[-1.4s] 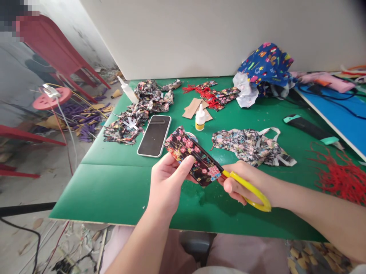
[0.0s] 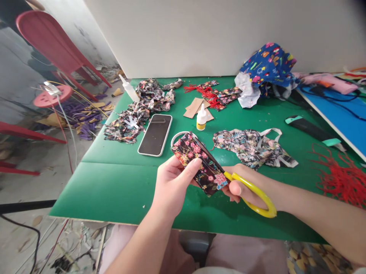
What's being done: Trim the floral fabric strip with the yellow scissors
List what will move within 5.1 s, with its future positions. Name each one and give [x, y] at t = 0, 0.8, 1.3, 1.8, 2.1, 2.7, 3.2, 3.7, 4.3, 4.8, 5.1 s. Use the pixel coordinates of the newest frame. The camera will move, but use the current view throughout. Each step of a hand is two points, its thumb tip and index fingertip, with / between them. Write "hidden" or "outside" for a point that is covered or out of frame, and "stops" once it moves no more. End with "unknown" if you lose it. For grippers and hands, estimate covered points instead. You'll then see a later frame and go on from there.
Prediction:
left hand: [199, 160]/[200, 157] [204, 159]/[202, 159] [204, 161]/[202, 160] [207, 161]/[204, 161] [205, 161]/[204, 161] [191, 153]/[193, 149] [195, 157]/[195, 153] [197, 158]/[197, 155] [198, 158]/[197, 155] [199, 158]/[197, 156] [202, 159]/[198, 158]
right hand: [235, 188]/[229, 192] [226, 184]/[232, 193] [244, 193]/[235, 192] [220, 190]/[231, 192] [216, 191]/[231, 193] [229, 194]/[228, 194] [219, 200]/[223, 195] [216, 195]/[226, 195] [213, 193]/[228, 195] [231, 199]/[228, 195] [246, 200]/[229, 196]

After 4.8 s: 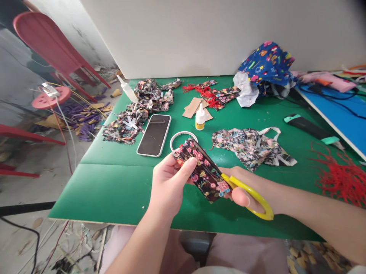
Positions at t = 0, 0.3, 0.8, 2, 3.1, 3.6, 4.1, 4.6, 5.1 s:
black floral fabric strip: [202, 172] [203, 172] [205, 173] [204, 173] [207, 176] stops
left hand: [198, 157]/[195, 155] [200, 159]/[197, 158] [202, 160]/[199, 159] [201, 160]/[198, 158] [203, 163]/[202, 158] stops
right hand: [229, 198]/[227, 195] [244, 199]/[228, 196] [229, 191]/[225, 196] [231, 198]/[226, 197] [235, 190]/[230, 194] [229, 185]/[228, 197] unknown

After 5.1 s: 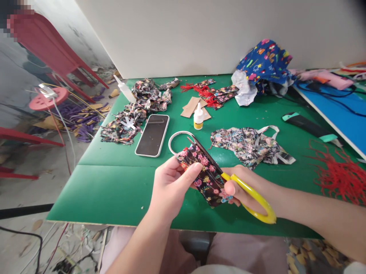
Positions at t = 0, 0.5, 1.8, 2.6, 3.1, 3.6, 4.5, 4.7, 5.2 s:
left hand: [203, 162]/[200, 159] [200, 160]/[200, 162] [201, 161]/[201, 163] [202, 162]/[201, 164] [202, 162]/[202, 164] [204, 164]/[204, 168] [205, 164]/[204, 170] [204, 164]/[203, 170] [201, 162]/[201, 163]
right hand: [227, 187]/[227, 195] [230, 204]/[216, 198] [223, 190]/[224, 196] [220, 199]/[215, 197] [231, 204]/[214, 197] [224, 195]/[213, 196] [218, 189]/[224, 199] [214, 190]/[224, 200] [234, 193]/[224, 197]

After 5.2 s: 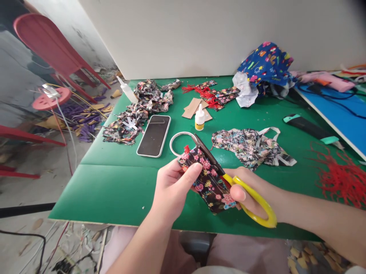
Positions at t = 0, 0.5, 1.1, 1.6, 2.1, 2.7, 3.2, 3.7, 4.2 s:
black floral fabric strip: [206, 180] [197, 175] [198, 176] [199, 176] [199, 176] [202, 177] [207, 180] stops
yellow and red handled scissors: [230, 180] [230, 188] [232, 188] [231, 188] [231, 187] [231, 188] [233, 185] [233, 185] hidden
left hand: [203, 163]/[203, 164] [187, 159]/[189, 153] [190, 161]/[192, 158] [192, 160]/[192, 162] [193, 159]/[193, 160] [195, 161]/[195, 163] [202, 163]/[202, 164] [202, 163]/[202, 165] [200, 162]/[199, 162]
right hand: [235, 194]/[225, 198] [246, 203]/[224, 202] [221, 202]/[228, 203] [224, 199]/[226, 208] [221, 205]/[230, 211] [239, 206]/[229, 204] [234, 196]/[226, 203] [225, 195]/[229, 203] unknown

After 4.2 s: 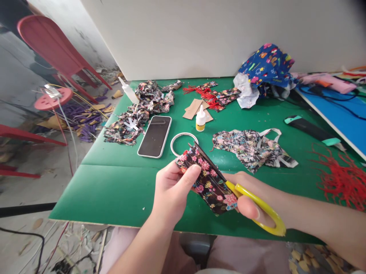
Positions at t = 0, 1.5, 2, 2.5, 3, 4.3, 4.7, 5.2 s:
black floral fabric strip: [206, 180] [206, 181] [205, 180] [183, 202] [192, 189] [210, 184] [208, 183] [193, 168]
yellow and red handled scissors: hidden [233, 187] [234, 188] [239, 184] [232, 196] [236, 191] [236, 190] [252, 170]
left hand: [202, 163]/[201, 163] [201, 163]/[202, 163] [202, 163]/[201, 165] [180, 157]/[185, 185] [180, 156]/[188, 158] [202, 169]/[205, 172] [201, 166]/[205, 168] [193, 169]/[192, 170]

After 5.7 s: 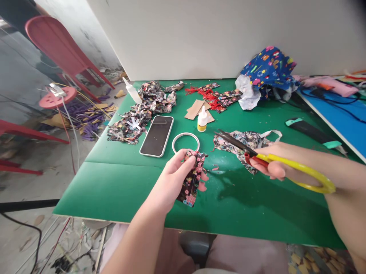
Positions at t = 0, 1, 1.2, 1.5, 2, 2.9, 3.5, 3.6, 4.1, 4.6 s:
black floral fabric strip: [192, 179] [208, 174] [208, 176] [205, 181] [212, 181] [205, 183] stops
yellow and red handled scissors: [263, 158] [262, 156] [256, 162] [255, 163] [247, 185] [235, 162] [238, 156] [237, 157] stops
left hand: [199, 158]/[199, 162] [222, 172]/[211, 167] [218, 170]/[207, 153] [214, 168]/[199, 160] [220, 173]/[209, 163] [211, 167]/[206, 162] [214, 167]/[206, 162] [214, 168]/[208, 163] [216, 167]/[202, 142] [215, 168]/[202, 140]
right hand: [249, 167]/[264, 169] [235, 159]/[246, 161] [235, 163]/[249, 160] [235, 162]/[257, 162] [228, 180]/[226, 158] [232, 163]/[241, 159] [234, 160]/[243, 152] [234, 159]/[243, 152] [236, 157]/[246, 154] [237, 158]/[247, 156]

